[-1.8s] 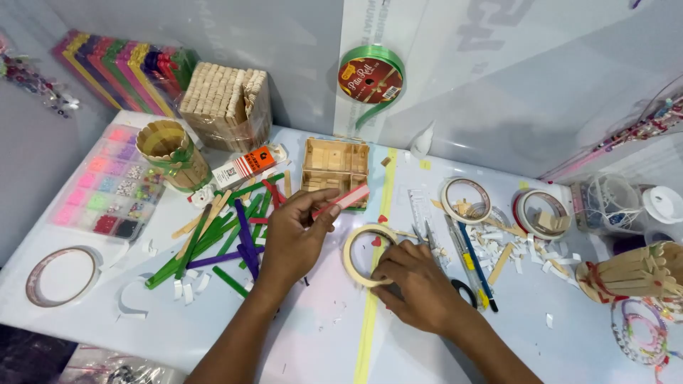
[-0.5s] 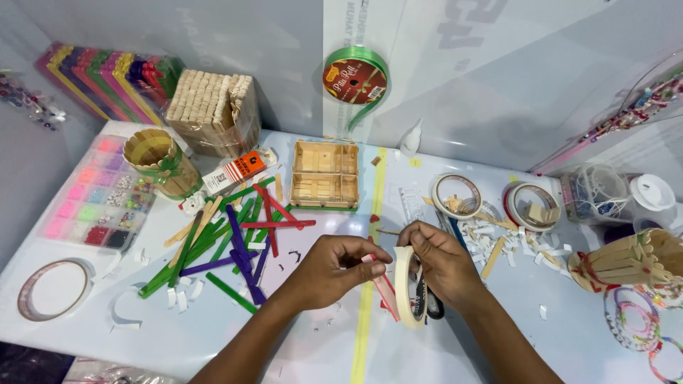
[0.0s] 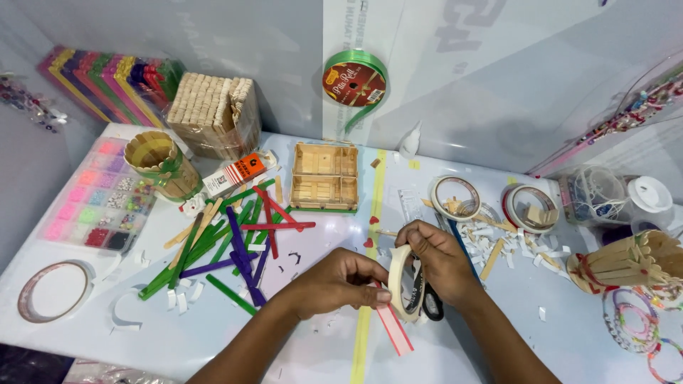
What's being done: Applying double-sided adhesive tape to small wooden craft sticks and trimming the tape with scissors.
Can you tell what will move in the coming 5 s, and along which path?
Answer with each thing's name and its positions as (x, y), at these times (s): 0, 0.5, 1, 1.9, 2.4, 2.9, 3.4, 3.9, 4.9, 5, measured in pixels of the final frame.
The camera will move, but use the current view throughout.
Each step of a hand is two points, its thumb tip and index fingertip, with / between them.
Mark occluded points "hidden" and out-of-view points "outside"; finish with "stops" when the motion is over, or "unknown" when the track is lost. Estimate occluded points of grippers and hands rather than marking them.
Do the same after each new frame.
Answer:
red craft stick piece with tape strips: (392, 323) (397, 300) (375, 267) (372, 270) (376, 252) (371, 249) (368, 246) (367, 245) (366, 231) (366, 230)
cream adhesive tape roll: (407, 283) (381, 244) (414, 231) (412, 251) (419, 275) hidden hidden hidden (386, 265) (386, 265)
left hand: (391, 298)/(395, 296) (391, 280)/(390, 274) (374, 247)/(372, 236) (372, 250)/(372, 247) (369, 246)/(362, 205) (362, 253)/(358, 209) (362, 253)/(357, 208) (365, 252)/(372, 221) (367, 237)/(369, 224) (364, 233)/(366, 222)
right hand: (409, 233)/(399, 247) (382, 262)/(377, 248) (399, 251)/(407, 257) (399, 247)/(397, 237) (411, 254)/(413, 264) (394, 244)/(392, 249) (387, 243)/(385, 247) (385, 242)/(388, 245) (379, 238)/(377, 248) (380, 236)/(377, 248)

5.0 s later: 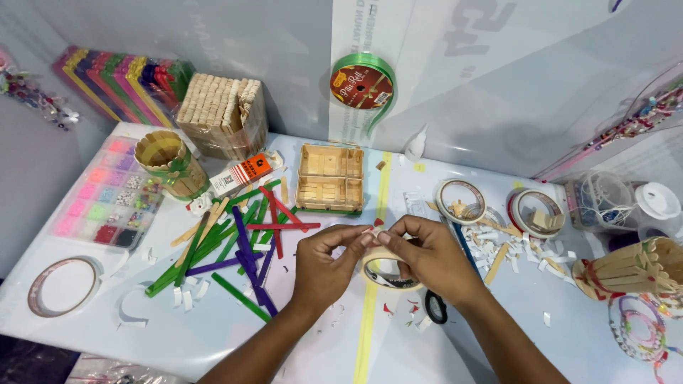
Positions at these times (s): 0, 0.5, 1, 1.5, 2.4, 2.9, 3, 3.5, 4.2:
red craft stick piece with tape strips: (371, 233) (368, 232) (370, 232) (371, 232) (354, 228) stops
cream adhesive tape roll: (391, 268) (388, 266) (388, 265) (386, 265) (378, 257) (397, 254) (398, 252) (401, 250) hidden
left hand: (370, 236)/(372, 225) (365, 235)/(370, 223) (365, 234)/(372, 223) (370, 234)/(374, 224) (339, 216)/(339, 213) (339, 217)/(339, 217) (339, 217)/(338, 217) (340, 218)/(340, 215) (334, 215)/(336, 210)
right hand: (385, 239)/(383, 251) (381, 233)/(383, 248) (377, 230)/(381, 246) (374, 234)/(382, 248) (382, 238)/(370, 251) (386, 247)/(382, 235) (384, 247)/(383, 234) (388, 245)/(380, 230) (385, 247)/(378, 230)

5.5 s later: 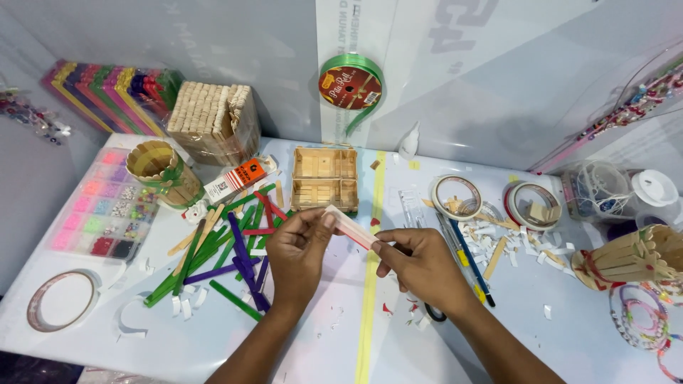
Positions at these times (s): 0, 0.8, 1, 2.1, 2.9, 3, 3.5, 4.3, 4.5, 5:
red craft stick piece with tape strips: (350, 228) (350, 228) (349, 229) (346, 225) (345, 225) (345, 224) (349, 224) (349, 224) (350, 226) (353, 207)
cream adhesive tape roll: hidden hidden hidden (385, 243) (387, 240) (387, 240) (388, 238) (387, 239) (386, 239) (368, 247)
left hand: (331, 218)/(331, 209) (342, 224)/(346, 233) (341, 222)/(340, 230) (360, 241)/(348, 208) (352, 234)/(357, 235) (354, 234)/(358, 234) (357, 234)/(360, 230) (358, 235)/(360, 232) (363, 240)/(360, 237) (358, 230)/(357, 226)
right hand: (381, 249)/(370, 240) (381, 246)/(371, 237) (380, 247)/(370, 239) (380, 245)/(366, 235) (378, 246)/(367, 234) (381, 244)/(368, 232) (379, 240)/(368, 233) (377, 241)/(367, 238) (376, 239)/(366, 237) (361, 240)/(357, 232)

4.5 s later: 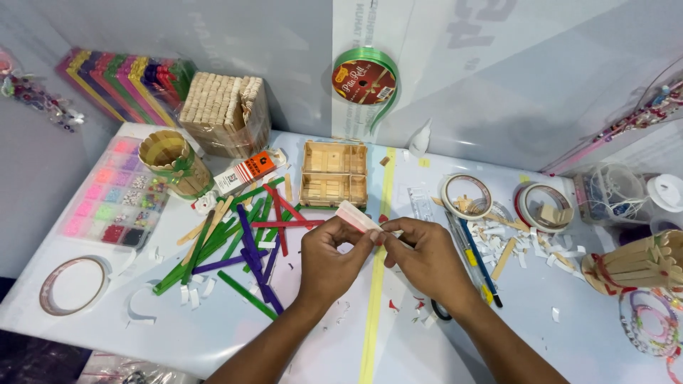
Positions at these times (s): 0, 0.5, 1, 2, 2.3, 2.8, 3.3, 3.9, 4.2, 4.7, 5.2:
red craft stick piece with tape strips: (359, 221) (362, 202) (368, 202) (369, 205) (367, 202) (363, 201) (362, 200) (365, 200) stops
cream adhesive tape roll: (395, 236) (377, 243) (367, 262) stops
left hand: (372, 236)/(368, 232) (368, 225)/(366, 221) (368, 225)/(366, 215) (365, 227)/(364, 226) (363, 227)/(363, 225) (362, 225)/(362, 224) (362, 223)/(361, 222) (364, 224)/(363, 222) stops
right hand: (384, 235)/(375, 233) (370, 235)/(366, 227) (390, 228)/(390, 205) (386, 185)/(383, 183) (383, 184)/(382, 183) (377, 185)/(378, 188) (379, 186)/(378, 187) (383, 181)/(379, 178) stops

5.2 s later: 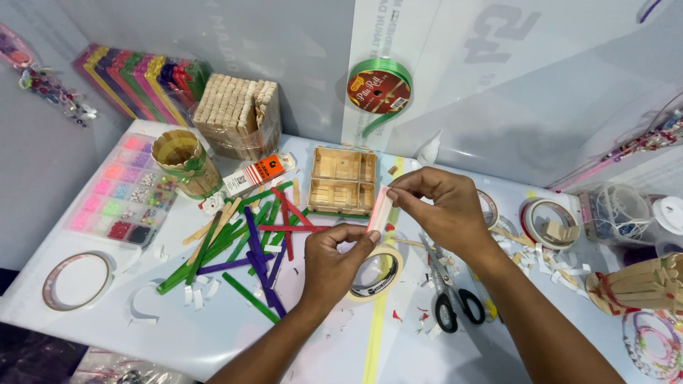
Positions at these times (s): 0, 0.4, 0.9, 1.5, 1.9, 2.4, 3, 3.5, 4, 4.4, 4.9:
red craft stick piece with tape strips: (381, 212) (381, 213) (383, 216) (384, 218) (384, 214) (387, 223) (388, 227) (389, 229) (382, 222) (379, 212) (378, 245)
cream adhesive tape roll: (376, 273) (375, 275) (376, 276) (376, 276) (374, 281) (379, 280) (379, 282) (380, 283) (378, 281) (383, 278) (393, 274)
left hand: (377, 235)/(378, 234) (378, 236)/(379, 236) (380, 238)/(380, 236) (382, 239)/(382, 238) (396, 216)/(392, 216) (387, 242)/(387, 238) (390, 244)/(385, 244) (389, 246)/(383, 250) (387, 240)/(384, 241) (383, 230)/(377, 231) (387, 256)/(382, 252)
right hand: (397, 193)/(393, 191) (395, 196)/(394, 192) (394, 196)/(395, 193) (397, 196)/(400, 194) (389, 200)/(393, 199) (397, 204)/(400, 202) (396, 204)/(400, 208) (392, 218)/(392, 215) (390, 222)/(386, 209) (371, 284)/(394, 268) (382, 279)/(400, 236)

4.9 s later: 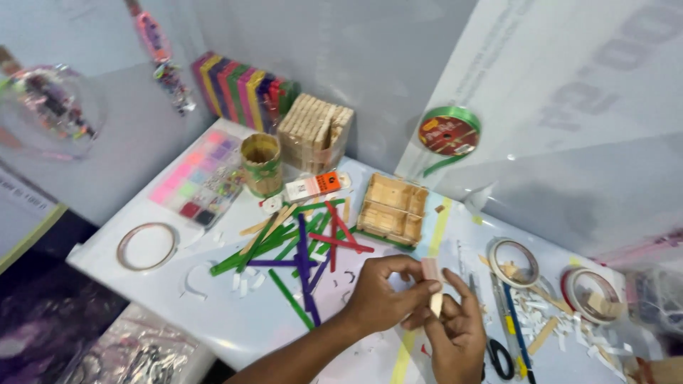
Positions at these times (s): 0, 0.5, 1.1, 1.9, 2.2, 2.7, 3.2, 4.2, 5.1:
red craft stick piece with tape strips: (430, 273) (428, 271) (421, 276) (418, 283) (420, 285) (424, 285) (422, 286) (440, 307) (446, 298)
cream adhesive tape roll: (435, 305) (432, 309) (429, 308) (434, 316) (436, 321) (439, 321) (440, 321) (482, 323) (477, 299)
left hand: (438, 286)/(433, 280) (439, 288)/(432, 292) (430, 272)/(415, 286) (416, 257)/(417, 262) (418, 260)/(417, 264) (423, 268)/(419, 276) (420, 264)/(417, 265) (427, 300)/(433, 293) (445, 298)/(442, 306)
right hand: (424, 307)/(447, 271) (433, 302)/(432, 276) (422, 302)/(423, 308) (422, 305)/(421, 311) (426, 309)/(426, 313) (430, 310)/(429, 314) (429, 308)/(429, 315) (460, 325)/(463, 308) (484, 308)/(486, 277)

